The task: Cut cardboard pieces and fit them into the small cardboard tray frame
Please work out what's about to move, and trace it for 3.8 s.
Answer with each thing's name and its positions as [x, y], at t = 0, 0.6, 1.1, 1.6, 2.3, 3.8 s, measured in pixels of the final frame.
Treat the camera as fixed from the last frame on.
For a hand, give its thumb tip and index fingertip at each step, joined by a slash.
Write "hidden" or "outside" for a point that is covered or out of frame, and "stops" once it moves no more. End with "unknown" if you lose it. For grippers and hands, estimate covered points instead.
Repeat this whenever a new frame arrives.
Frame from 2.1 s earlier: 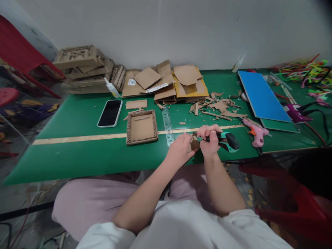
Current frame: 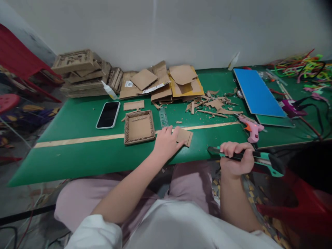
green and black utility knife: [245, 157] [245, 142] [215, 131] [212, 134] [219, 136] [229, 121]
small rectangular cardboard piece: [183, 136] [187, 140] [187, 143] [188, 143] [189, 143] [183, 137]
left hand: [186, 141]/[180, 130] [185, 148]/[193, 131] [189, 154]/[190, 133] [188, 154]/[190, 137] [187, 152]/[189, 140] [182, 145]/[188, 133]
right hand: [251, 150]/[238, 154] [253, 141]/[239, 133] [239, 124]/[213, 130] [231, 129]/[209, 135] [243, 131]/[217, 137] [230, 120]/[218, 118]

